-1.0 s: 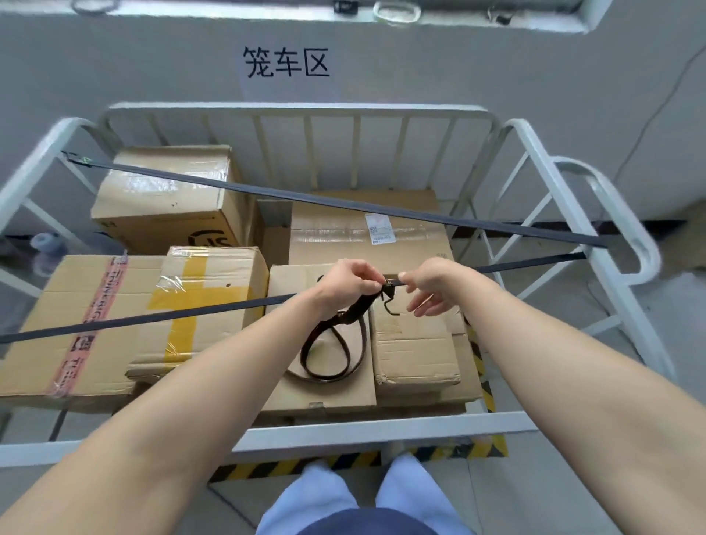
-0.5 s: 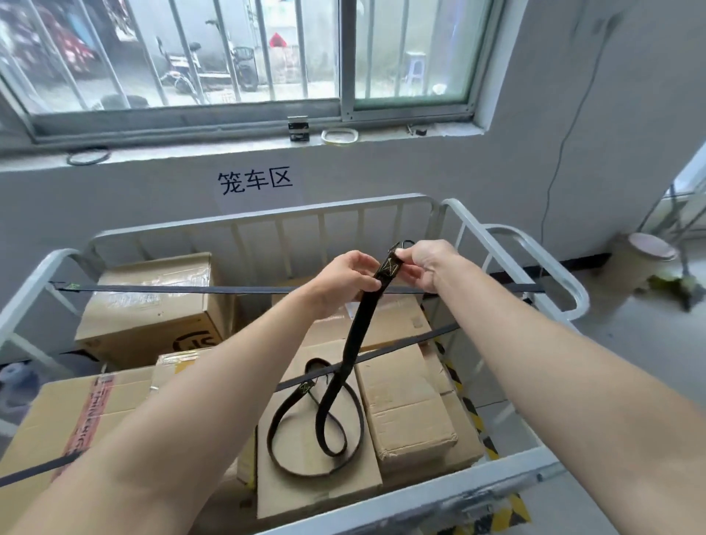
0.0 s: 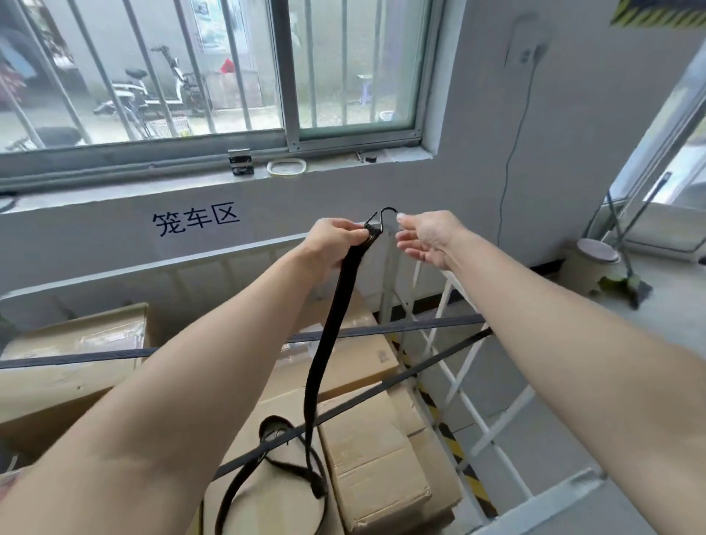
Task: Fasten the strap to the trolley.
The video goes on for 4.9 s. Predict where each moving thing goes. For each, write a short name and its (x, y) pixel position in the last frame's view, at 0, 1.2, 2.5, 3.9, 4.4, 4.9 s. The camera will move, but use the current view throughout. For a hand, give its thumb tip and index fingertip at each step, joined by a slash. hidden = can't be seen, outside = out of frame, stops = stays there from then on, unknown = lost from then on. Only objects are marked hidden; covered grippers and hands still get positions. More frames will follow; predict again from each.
black elastic strap with metal hooks: (327, 342) (396, 281) (295, 369) outside outside outside
left hand: (367, 234)/(369, 235) (409, 255)/(410, 256) (326, 330)/(330, 339) outside unknown
right hand: (395, 217)/(398, 228) (436, 237)/(431, 237) (338, 301)/(338, 300) outside outside outside

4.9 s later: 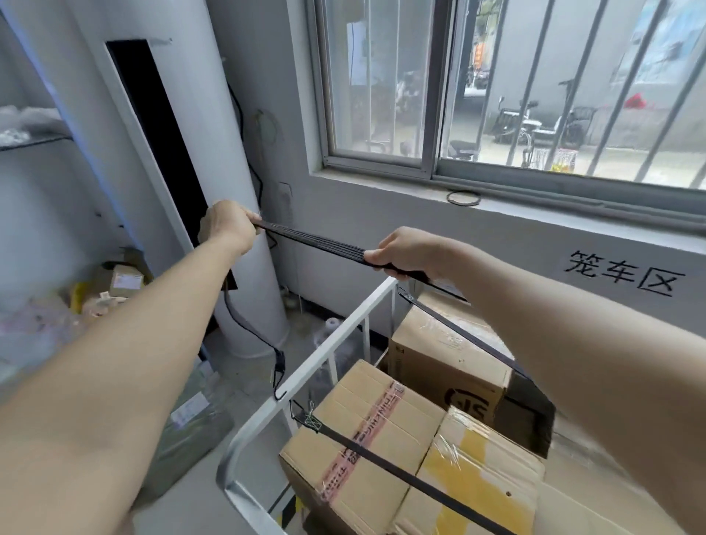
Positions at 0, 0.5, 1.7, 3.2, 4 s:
black elastic strap with metal hooks: (325, 244) (341, 284) (391, 368) (449, 403) outside
left hand: (245, 227)/(259, 219) (278, 274)/(286, 272) (313, 364)/(318, 362) (613, 431)/(618, 441) outside
right hand: (363, 256)/(383, 270) (377, 288)/(386, 298) (327, 374)/(331, 388) (620, 424)/(632, 435) outside

